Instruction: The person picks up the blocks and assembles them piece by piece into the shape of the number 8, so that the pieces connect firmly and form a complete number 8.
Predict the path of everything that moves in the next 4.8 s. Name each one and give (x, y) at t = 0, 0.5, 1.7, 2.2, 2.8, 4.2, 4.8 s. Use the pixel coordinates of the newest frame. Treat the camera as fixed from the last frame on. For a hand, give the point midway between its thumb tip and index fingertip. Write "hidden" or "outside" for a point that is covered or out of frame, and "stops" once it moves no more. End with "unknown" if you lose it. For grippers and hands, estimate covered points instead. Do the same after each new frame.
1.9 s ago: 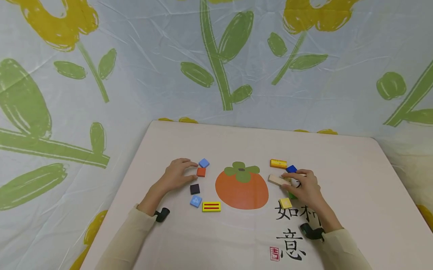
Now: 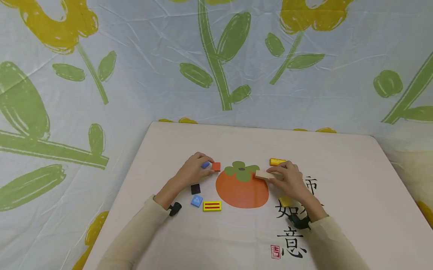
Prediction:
long plain wooden block: (265, 175) (250, 170) (245, 172) stops
red square block: (216, 167) (227, 163) (231, 162) stops
left hand: (214, 169) (226, 166) (231, 164) (230, 166) (230, 166) (202, 159) (203, 163)
right hand: (270, 177) (255, 172) stops

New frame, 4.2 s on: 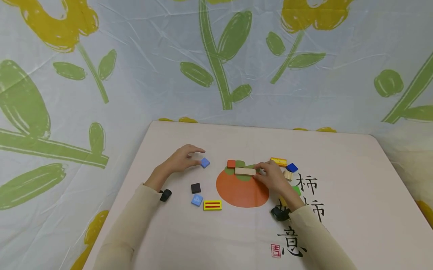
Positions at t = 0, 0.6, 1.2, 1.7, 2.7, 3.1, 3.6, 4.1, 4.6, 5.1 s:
plain light blue square block: (204, 163) (204, 163) (211, 167) (221, 173) (231, 177) stops
left hand: (203, 158) (203, 162) (210, 168) (219, 174) (231, 179) stops
right hand: (255, 174) (255, 174) (255, 174) (256, 174) (255, 174) (255, 174) (255, 173) (260, 171) (277, 172) (296, 172)

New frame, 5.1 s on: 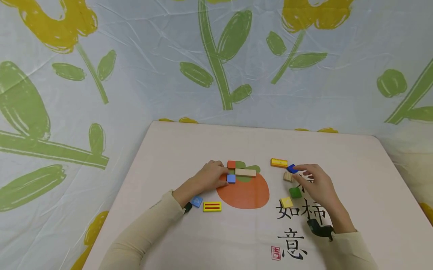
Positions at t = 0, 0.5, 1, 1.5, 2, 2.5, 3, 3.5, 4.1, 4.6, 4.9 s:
green square block: (295, 193) (295, 193) (295, 192) (295, 192) (295, 190) (279, 173) (265, 165) (260, 166) stops
right hand: (296, 173) (300, 187) (299, 193) (299, 193) (299, 190) (284, 175) (269, 167) (265, 167) stops

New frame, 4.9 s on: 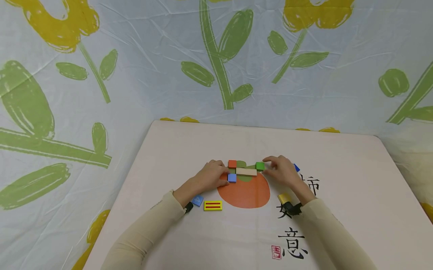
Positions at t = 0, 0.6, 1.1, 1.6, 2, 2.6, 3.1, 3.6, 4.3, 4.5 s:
yellow square block: (284, 198) (284, 198) (284, 198) (284, 198) (284, 198) (285, 198) (284, 198) (279, 192) (265, 179) (263, 179)
right hand: (265, 167) (271, 167) (280, 171) (286, 179) (291, 189) (289, 198) (288, 199) (283, 193) (269, 182) (267, 181)

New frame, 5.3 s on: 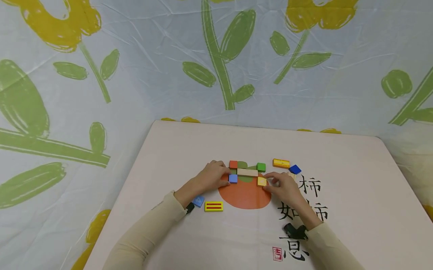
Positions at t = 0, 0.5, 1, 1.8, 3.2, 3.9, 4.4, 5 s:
black square block: hidden hidden hidden hidden (197, 189) (197, 189) (200, 185) (217, 187)
left hand: (232, 180) (232, 181) (232, 180) (232, 180) (195, 190) (195, 193) (198, 189) (216, 191)

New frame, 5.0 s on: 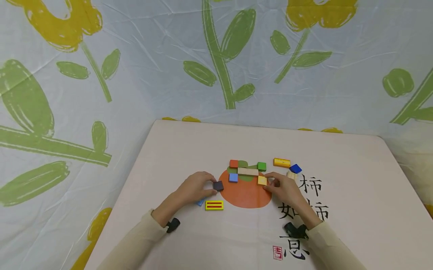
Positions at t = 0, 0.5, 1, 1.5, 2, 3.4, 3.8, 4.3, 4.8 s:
black square block: (218, 186) (229, 188) stops
left hand: (217, 189) (228, 192) stops
right hand: (266, 182) (266, 182) (266, 182) (265, 182) (266, 182) (284, 179) (295, 175) (298, 177) (297, 180)

